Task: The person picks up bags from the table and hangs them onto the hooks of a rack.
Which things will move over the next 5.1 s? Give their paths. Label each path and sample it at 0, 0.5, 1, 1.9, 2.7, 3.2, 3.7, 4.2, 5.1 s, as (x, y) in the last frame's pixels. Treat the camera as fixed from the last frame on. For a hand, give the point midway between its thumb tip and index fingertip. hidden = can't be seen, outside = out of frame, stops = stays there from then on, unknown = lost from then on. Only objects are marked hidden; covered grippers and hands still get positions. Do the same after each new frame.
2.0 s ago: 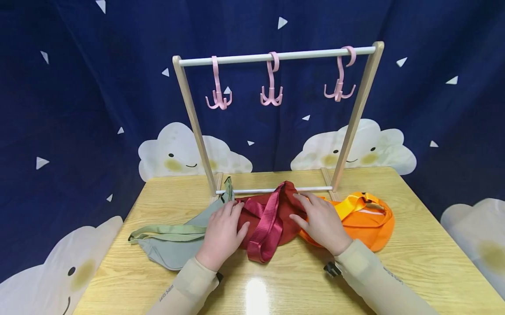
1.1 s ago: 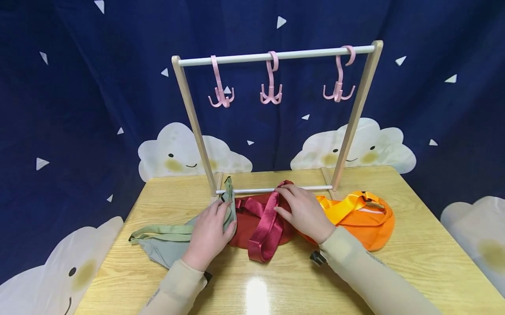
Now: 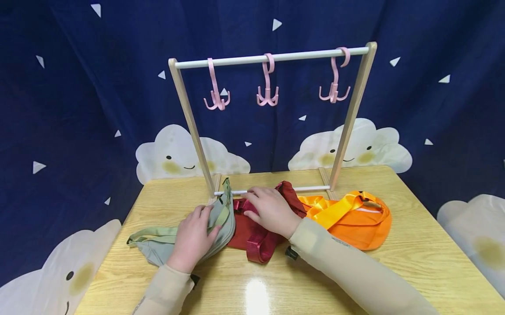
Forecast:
left hand: (219, 216) (210, 217) (201, 221) (199, 231) (202, 237) (201, 240) (200, 237) (198, 234) (192, 223)
right hand: (246, 204) (236, 205) (229, 207) (223, 211) (222, 219) (225, 221) (225, 217) (224, 213) (220, 208)

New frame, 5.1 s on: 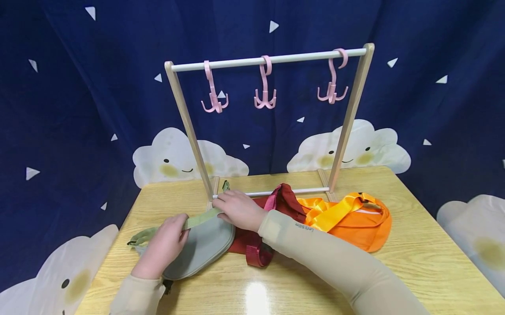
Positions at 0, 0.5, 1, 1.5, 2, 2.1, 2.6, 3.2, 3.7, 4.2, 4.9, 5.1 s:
gray-green shoulder bag: (192, 245) (194, 245) (197, 246) (198, 246) (201, 242) (201, 242) (203, 239) (206, 238) (207, 238) (208, 238) (213, 240) (214, 241)
left hand: (190, 228) (187, 217) (182, 209) (181, 203) (182, 196) (182, 195) (180, 189) (181, 178) (183, 171) (185, 162) (186, 152) (187, 150)
right hand: (218, 211) (216, 203) (216, 197) (218, 193) (223, 188) (223, 187) (226, 180) (231, 171) (234, 163) (237, 155) (238, 147) (238, 144)

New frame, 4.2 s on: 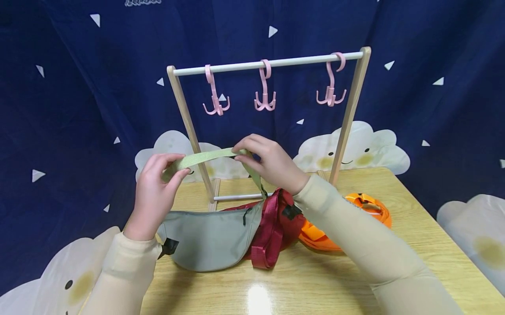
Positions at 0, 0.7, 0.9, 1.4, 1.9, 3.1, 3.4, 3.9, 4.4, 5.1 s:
gray-green shoulder bag: (210, 238) (215, 240) (215, 241) (220, 232) (225, 220) (227, 217) stops
left hand: (187, 164) (188, 154) (189, 152) (192, 144) (196, 135) (203, 119) (203, 118) (206, 115) (208, 115) (209, 119)
right hand: (237, 157) (238, 149) (239, 146) (241, 138) (242, 131) (238, 121) (236, 119) (237, 116) (238, 115) (237, 120)

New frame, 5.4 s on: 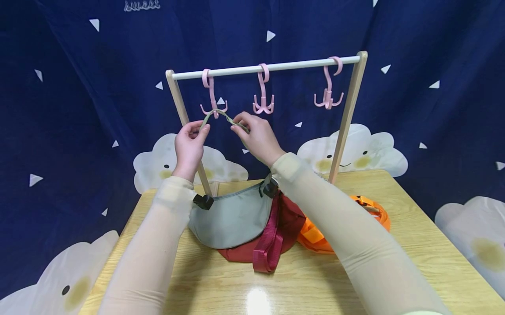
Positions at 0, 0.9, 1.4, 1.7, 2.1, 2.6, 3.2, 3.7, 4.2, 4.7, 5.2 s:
left hand: (208, 124) (209, 124) (209, 124) (209, 125) (210, 126) (210, 129) (205, 135) (200, 144) (203, 158) (211, 170) (220, 184)
right hand: (235, 125) (232, 126) (233, 125) (234, 125) (234, 127) (235, 130) (239, 133) (250, 137) (259, 146) (267, 159) (272, 176)

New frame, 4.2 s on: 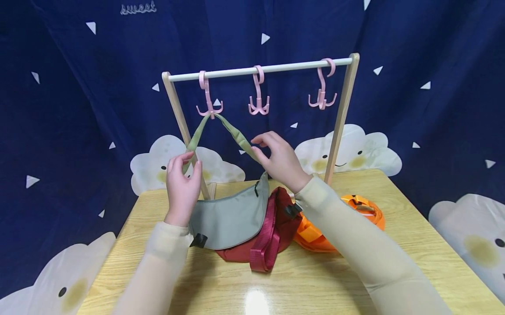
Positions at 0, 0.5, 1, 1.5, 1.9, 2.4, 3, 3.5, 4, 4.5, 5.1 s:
left hand: (199, 158) (208, 170) (217, 184) (230, 198) (237, 209) (250, 219) (262, 229) (266, 238) (267, 245) (266, 243) (263, 236)
right hand: (254, 146) (262, 159) (268, 175) (270, 192) (273, 203) (276, 213) (273, 224) (273, 225) (274, 224) stops

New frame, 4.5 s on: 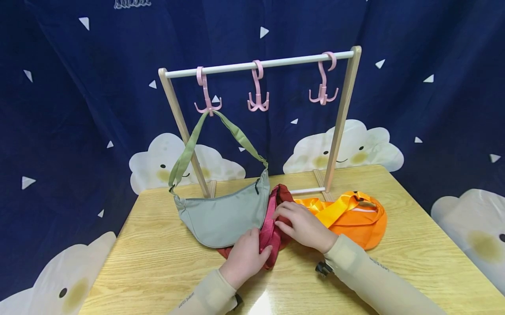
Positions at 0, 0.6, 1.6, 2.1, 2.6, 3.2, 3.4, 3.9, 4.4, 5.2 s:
left hand: (267, 241) (264, 234) (268, 230) (270, 232) (271, 234) (274, 234) (273, 233) (274, 235) (271, 234) (264, 230)
right hand: (276, 222) (277, 219) (269, 220) (267, 225) (266, 230) (270, 228) (271, 227) (271, 230) (272, 230) (273, 226)

